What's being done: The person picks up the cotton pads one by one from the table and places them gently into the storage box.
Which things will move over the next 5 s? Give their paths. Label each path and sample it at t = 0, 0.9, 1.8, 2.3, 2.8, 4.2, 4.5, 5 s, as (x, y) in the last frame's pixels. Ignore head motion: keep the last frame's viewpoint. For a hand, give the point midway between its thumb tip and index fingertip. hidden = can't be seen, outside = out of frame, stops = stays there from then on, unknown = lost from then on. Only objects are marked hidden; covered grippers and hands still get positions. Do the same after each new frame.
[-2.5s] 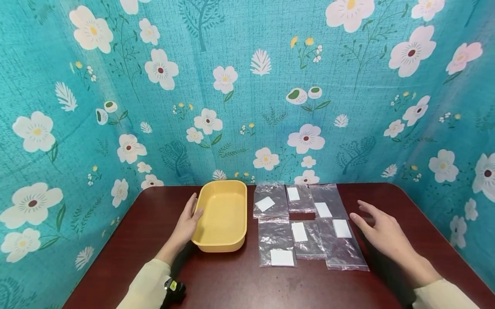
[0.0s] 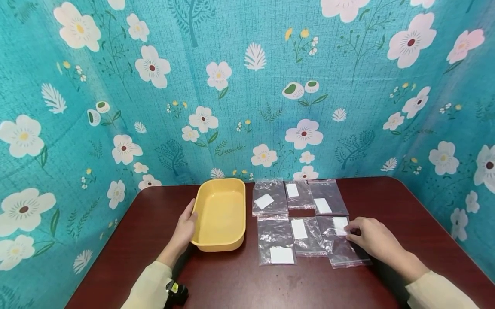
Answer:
cotton pad in clear bag: (342, 240) (343, 240) (341, 233) (337, 220) (329, 215) (248, 207) (225, 210) (218, 211)
right hand: (351, 237) (352, 237) (354, 229) (353, 218) (346, 210) (257, 199) (235, 201) (226, 201)

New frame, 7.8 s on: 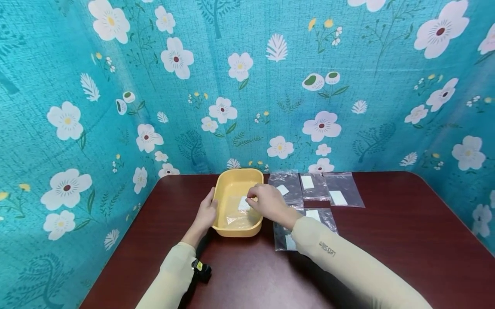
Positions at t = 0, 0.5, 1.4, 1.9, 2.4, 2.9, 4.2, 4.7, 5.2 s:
cotton pad in clear bag: (322, 220) (322, 220) (322, 220) (322, 220) (322, 220) (327, 224) (330, 226) (329, 227) (330, 221)
right hand: (251, 201) (281, 206) (331, 230) (332, 231) (331, 227) (332, 230) (333, 232) (333, 230) (333, 221)

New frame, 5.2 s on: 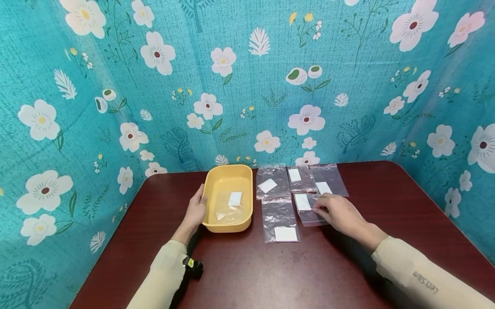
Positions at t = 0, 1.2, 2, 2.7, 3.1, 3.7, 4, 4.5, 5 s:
cotton pad in clear bag: (310, 209) (299, 197) (254, 196) (228, 201) (228, 202) (227, 206) stops
right hand: (319, 212) (308, 200) (260, 197) (235, 200) (235, 201) (235, 206) stops

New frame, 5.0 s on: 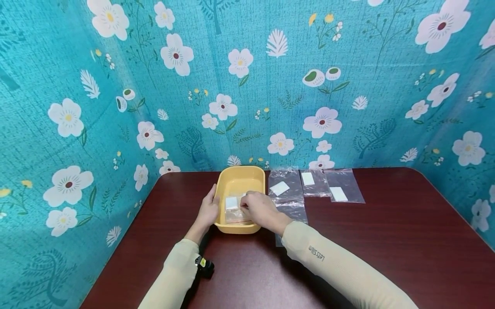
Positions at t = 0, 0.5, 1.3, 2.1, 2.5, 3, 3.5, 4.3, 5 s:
right hand: (246, 209) (245, 209) (246, 212) (268, 217) (285, 222) (297, 224) (298, 225) stops

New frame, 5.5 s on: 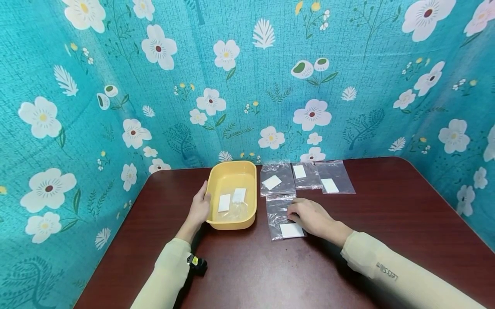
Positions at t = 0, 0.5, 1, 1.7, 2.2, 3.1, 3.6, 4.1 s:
cotton pad in clear bag: (285, 218) (284, 218) (284, 218) (284, 218) (285, 216) (283, 207) (281, 197) (277, 191)
right hand: (293, 219) (292, 218) (292, 218) (292, 217) (293, 212) (292, 202) (291, 191) (287, 185)

